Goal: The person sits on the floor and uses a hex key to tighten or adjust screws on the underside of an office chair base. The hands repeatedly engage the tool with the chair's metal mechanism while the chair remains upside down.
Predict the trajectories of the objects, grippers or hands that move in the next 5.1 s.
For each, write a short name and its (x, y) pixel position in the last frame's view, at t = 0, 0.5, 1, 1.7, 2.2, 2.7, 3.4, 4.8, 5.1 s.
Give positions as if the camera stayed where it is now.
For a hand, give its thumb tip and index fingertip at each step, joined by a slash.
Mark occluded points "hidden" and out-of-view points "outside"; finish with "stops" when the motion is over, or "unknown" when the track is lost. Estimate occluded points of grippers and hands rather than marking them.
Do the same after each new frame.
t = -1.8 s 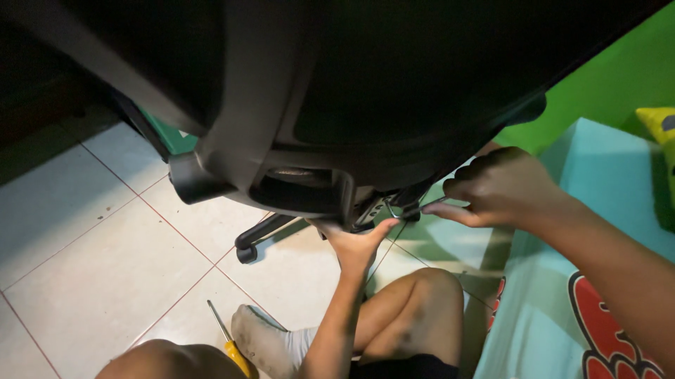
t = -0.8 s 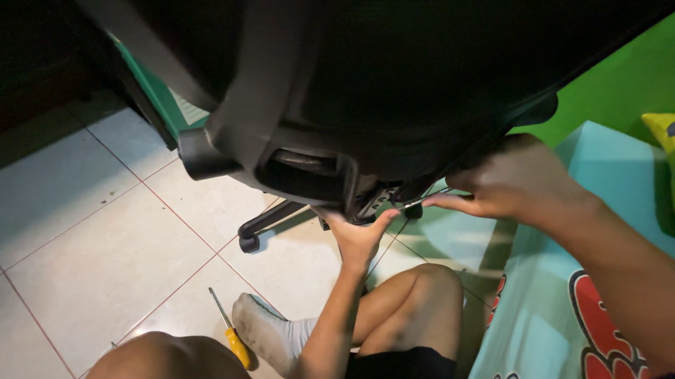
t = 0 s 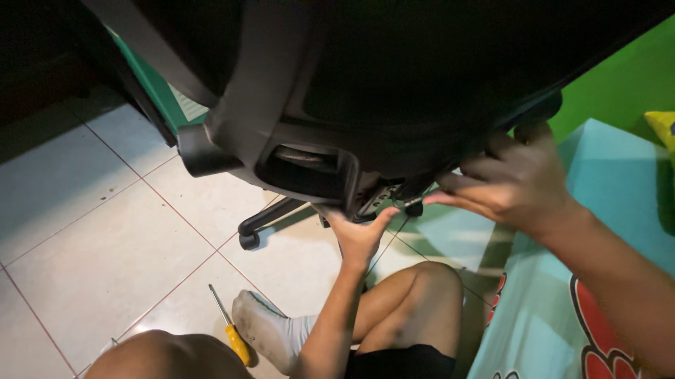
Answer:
metal hex key: (420, 199) (422, 196) (426, 195) (428, 195) (415, 196) (409, 195) (415, 192) (396, 192) (402, 194)
black office chair: (354, 103) (354, 102) (356, 101) (356, 103) (370, 53) (368, 72) (355, 73) (357, 88) (357, 93)
left hand: (395, 210)/(318, 185) (400, 210)/(317, 183) (402, 206)/(322, 178) (397, 205)/(312, 181) (385, 197)/(318, 170) (391, 198)/(315, 173) (404, 194)/(320, 175) (399, 200)/(332, 178) (403, 203)/(337, 179)
right hand: (432, 203)/(448, 181) (430, 200)/(453, 182) (429, 190)/(476, 181) (427, 192)/(478, 189) (429, 202)/(460, 196) (410, 196)/(442, 202) (410, 188)/(437, 186) (364, 194)/(403, 191) (363, 203)/(395, 198)

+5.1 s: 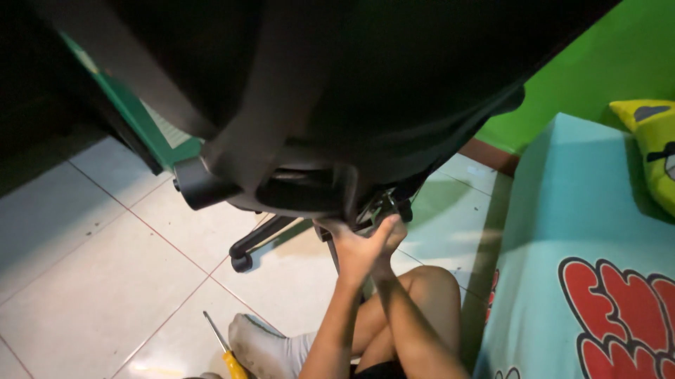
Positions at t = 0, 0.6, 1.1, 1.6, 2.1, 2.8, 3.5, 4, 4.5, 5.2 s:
metal hex key: (392, 205) (387, 205) (386, 205) (395, 206) (430, 250) (405, 240) (394, 226) (390, 229) (390, 230) (385, 232)
black office chair: (337, 114) (342, 114) (347, 109) (333, 111) (334, 120) (337, 116) (336, 125) stops
left hand: (394, 218)/(327, 200) (377, 222)/(373, 208) (367, 214)/(330, 193) (360, 213)/(335, 195) (348, 215)/(307, 198) (355, 213)/(316, 190) (372, 228)/(301, 208) (355, 219)/(302, 203) (363, 232)/(295, 206) (366, 232)/(292, 210)
right hand: (355, 218)/(385, 210) (372, 220)/(364, 229) (381, 221)/(372, 223) (400, 213)/(395, 216) (438, 248)/(421, 240) (424, 238)/(431, 230) (411, 226)/(420, 222) (406, 231)/(415, 225) (405, 232)/(413, 226) (405, 239)/(414, 218)

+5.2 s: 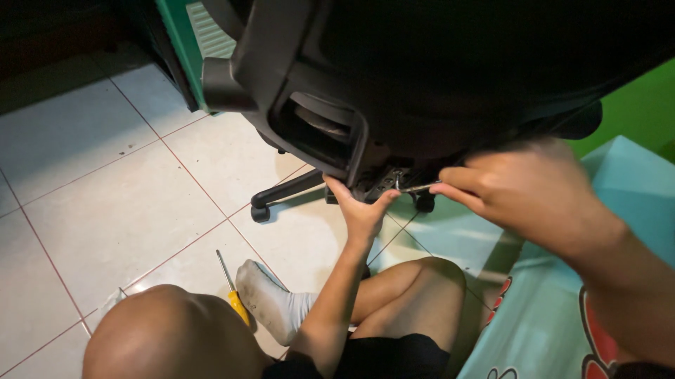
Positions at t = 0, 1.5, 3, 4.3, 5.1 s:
left hand: (397, 193)/(330, 159) (404, 191)/(333, 154) (399, 187)/(339, 153) (405, 190)/(342, 153) (411, 187)/(339, 153)
right hand: (440, 198)/(453, 182) (442, 188)/(460, 180) (423, 186)/(444, 178) (420, 181)/(476, 193) (431, 179)/(463, 166)

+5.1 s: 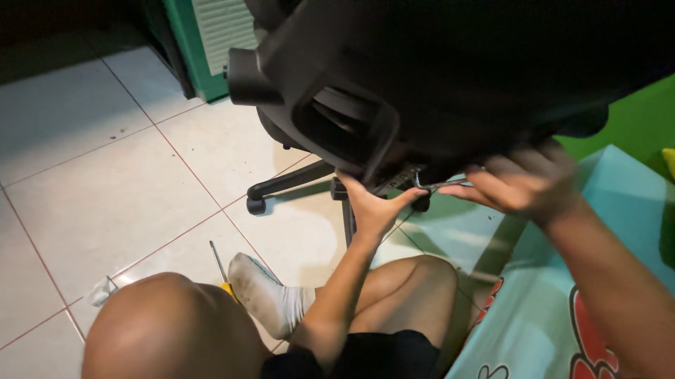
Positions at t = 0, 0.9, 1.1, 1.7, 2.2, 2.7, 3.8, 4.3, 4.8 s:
black office chair: (413, 84) (409, 98) (411, 100) (412, 94) (409, 100) (406, 106) (410, 95) (410, 98) (412, 101)
right hand: (447, 183)/(482, 172) (443, 191)/(495, 197) (443, 195)/(484, 192) (433, 198)/(489, 204) (436, 195)/(488, 205) (437, 184)/(488, 202) (447, 196)/(475, 204) (443, 202)/(472, 205) (441, 191)/(477, 201)

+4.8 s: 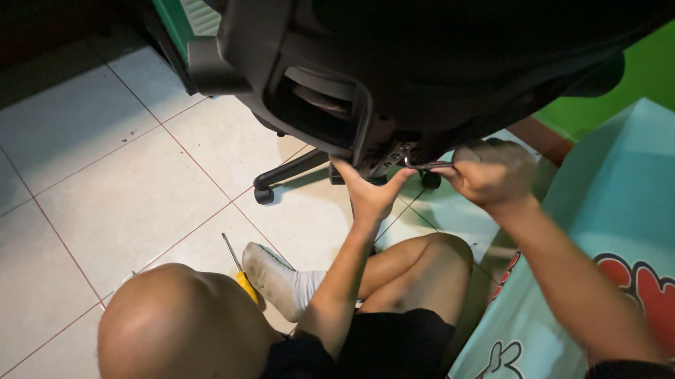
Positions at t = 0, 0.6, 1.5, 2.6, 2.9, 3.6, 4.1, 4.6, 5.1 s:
black office chair: (394, 74) (398, 68) (386, 82) (391, 58) (394, 46) (402, 48) (397, 44) (387, 41) (385, 41)
left hand: (411, 171)/(341, 136) (407, 170)/(340, 135) (421, 172)/(343, 142) (414, 171)/(333, 146) (405, 172)/(333, 147) (410, 170)/(337, 141) (418, 169)/(341, 144) (425, 170)/(345, 155) (422, 174)/(351, 157)
right hand: (430, 165)/(471, 173) (425, 166)/(463, 173) (432, 161)/(462, 167) (432, 166)/(461, 177) (431, 170)/(453, 183) (416, 171)/(434, 185) (431, 172)/(450, 178) (430, 161)/(451, 175) (432, 161)/(440, 173)

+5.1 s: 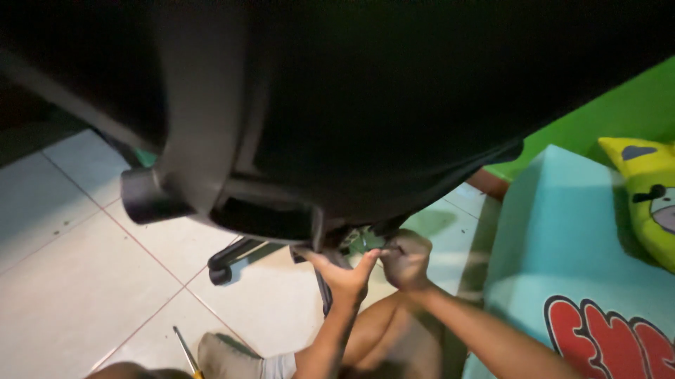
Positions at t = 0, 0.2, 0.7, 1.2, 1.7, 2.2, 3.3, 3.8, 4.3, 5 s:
metal hex key: (381, 249) (378, 246) (374, 247) (376, 248) (379, 242) (476, 251) (400, 245) (404, 271) (392, 262) (387, 257)
black office chair: (322, 128) (323, 119) (315, 115) (319, 119) (321, 117) (319, 122) (327, 137) (331, 144) (328, 146) (327, 150)
left hand: (374, 252)/(303, 237) (368, 252)/(295, 240) (365, 252)/(293, 237) (368, 253)/(294, 236) (337, 247)/(295, 231) (337, 233)/(327, 222) (338, 234)/(326, 228) (359, 249)/(346, 229) (372, 264)/(340, 224) (367, 260)/(332, 225)
right hand: (381, 245)/(391, 251) (375, 244)/(394, 253) (371, 248)/(397, 253) (372, 250)/(397, 255) (380, 244)/(403, 248) (478, 238)/(484, 238) (399, 227)/(412, 236) (396, 240)/(411, 245) (393, 267)/(428, 262) (390, 264)/(433, 261)

